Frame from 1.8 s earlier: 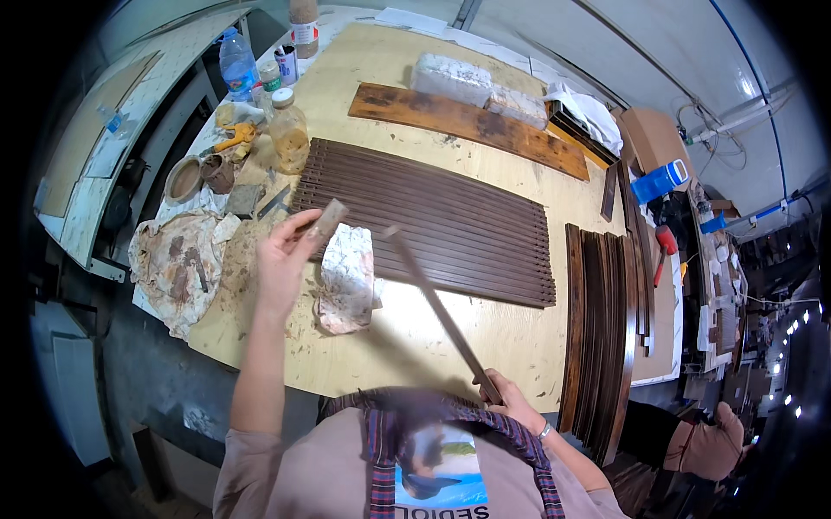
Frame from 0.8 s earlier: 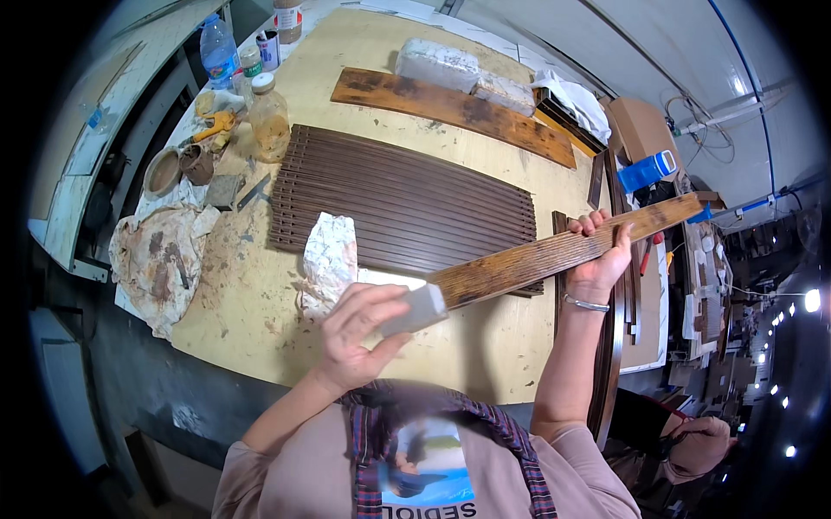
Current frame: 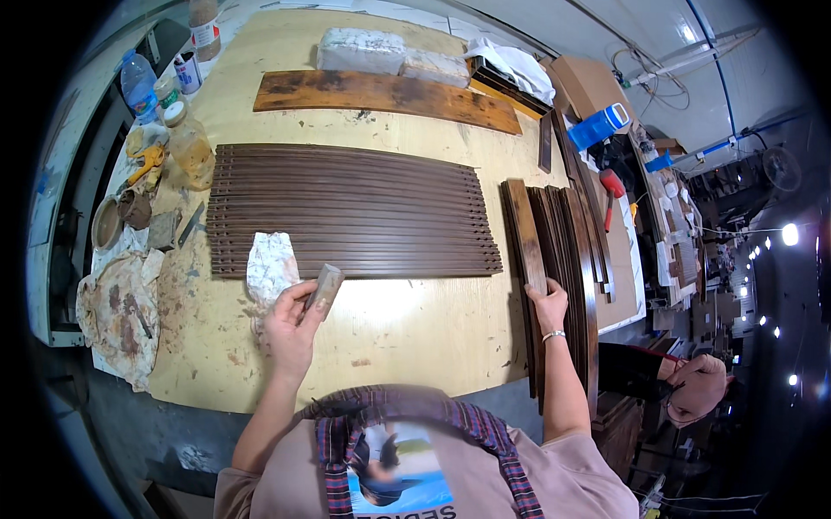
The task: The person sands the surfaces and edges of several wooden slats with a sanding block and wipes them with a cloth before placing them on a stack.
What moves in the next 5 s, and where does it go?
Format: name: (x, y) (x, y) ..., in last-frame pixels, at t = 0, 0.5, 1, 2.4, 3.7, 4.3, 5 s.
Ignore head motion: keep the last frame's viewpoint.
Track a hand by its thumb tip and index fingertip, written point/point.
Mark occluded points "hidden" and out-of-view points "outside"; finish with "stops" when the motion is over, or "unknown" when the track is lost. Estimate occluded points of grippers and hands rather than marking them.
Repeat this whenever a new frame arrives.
grey sanding block: (326, 288) (271, 300) (252, 309) (236, 290) (272, 260) (319, 263) (342, 325)
white wiping cloth: (271, 270) (228, 288) (202, 317) stops
dark stained wooden slat: (532, 266) (503, 288) stops
dark stained wooden slat: hidden (364, 277) (358, 283) (359, 330) (507, 197) (406, 228) (450, 221)
left hand: (321, 303)/(314, 284) (264, 313)/(260, 299) (244, 324)/(240, 306) (260, 300)/(259, 276) (284, 263)/(280, 248) (334, 280)/(317, 254) (351, 336)/(346, 318)
right hand: (528, 287)/(543, 280) (495, 277)/(501, 263) (394, 295)/(398, 281) (439, 391)/(441, 379) (481, 270)/(482, 257) (409, 204)/(401, 196) (478, 192)/(465, 186)

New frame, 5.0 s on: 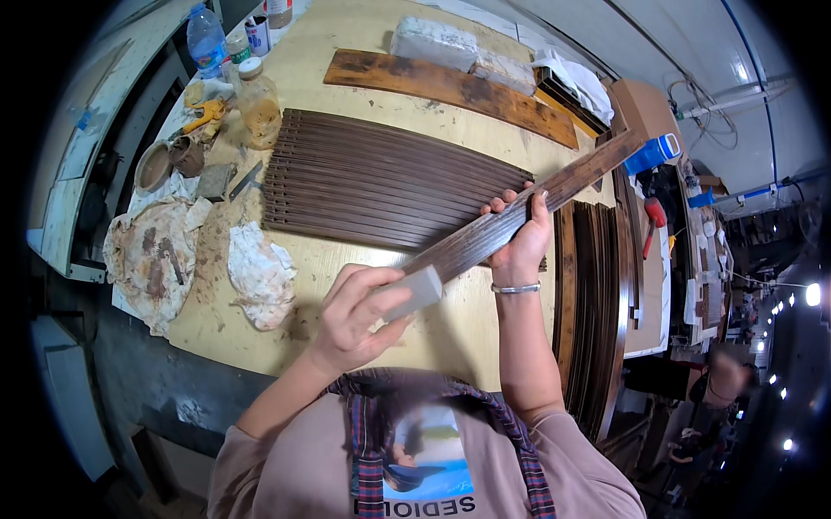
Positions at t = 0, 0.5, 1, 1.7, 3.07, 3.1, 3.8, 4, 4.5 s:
grey sanding block: (412, 293) (343, 243) (402, 290) (189, 236) stops
white wiping cloth: (261, 275) (261, 275) (261, 275) (261, 275) (439, 225) (415, 214) (298, 161) (356, 194) (261, 173)
dark stained wooden slat: (513, 218) (561, 194) (512, 222) (485, 211) (393, 225) (388, 229) (394, 288) (399, 285) (383, 270)
left hand: (403, 311)/(405, 291) (339, 258)/(330, 239) (393, 303)/(388, 284) (195, 247)/(182, 235) (414, 272)/(424, 228) (402, 257)/(408, 212) (292, 196)/(294, 177) (358, 250)/(373, 229) (270, 183)/(271, 183)
right hand: (542, 195)/(530, 188) (569, 190)/(560, 172) (558, 193)/(533, 182) (517, 191)/(476, 181) (442, 233)/(411, 263) (432, 247)/(407, 280) (433, 344)/(415, 334) (435, 344)/(419, 332) (453, 363)/(440, 355)

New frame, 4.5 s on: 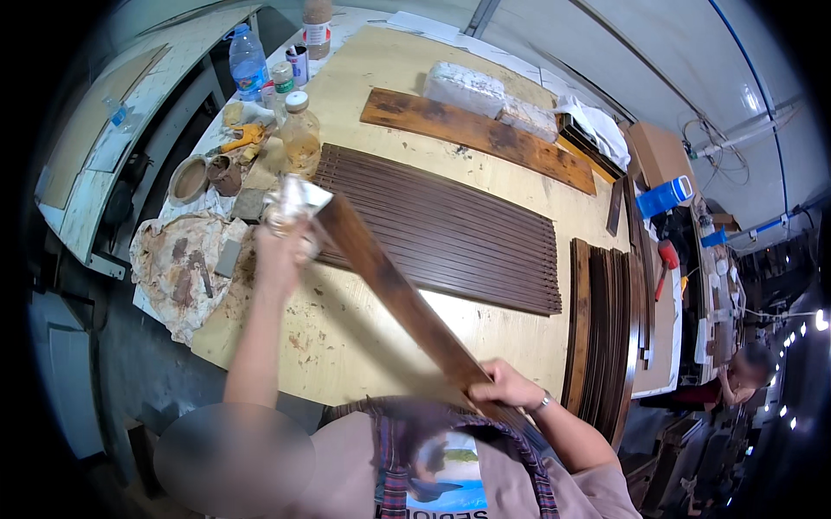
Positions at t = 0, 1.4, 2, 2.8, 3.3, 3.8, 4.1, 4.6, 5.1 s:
white wiping cloth: (296, 208) (437, 318) (348, 298) (332, 286) (377, 272) (331, 223) (406, 205) (405, 311) (453, 292)
dark stained wooden slat: (409, 309) (530, 282) (591, 319) (580, 321) stops
dark stained wooden slat: hidden hidden (437, 290) (425, 297) (422, 334) (409, 318) (501, 213) (550, 207) (396, 276)
left hand: (304, 218)/(304, 218) (432, 368)/(431, 354) (352, 327)/(351, 321) (331, 315)/(318, 291) (355, 300)/(354, 272) (312, 250)/(315, 224) (378, 236)/(394, 186) (369, 325)/(379, 300) (436, 318)/(453, 294)
right hand: (469, 396)/(456, 389) (580, 227)/(549, 215) (583, 319)/(603, 304) (475, 315)/(479, 305) (468, 355)/(471, 359) (466, 382)/(473, 367) (502, 286)/(479, 274) (558, 224)/(513, 221) (437, 315)/(424, 325)

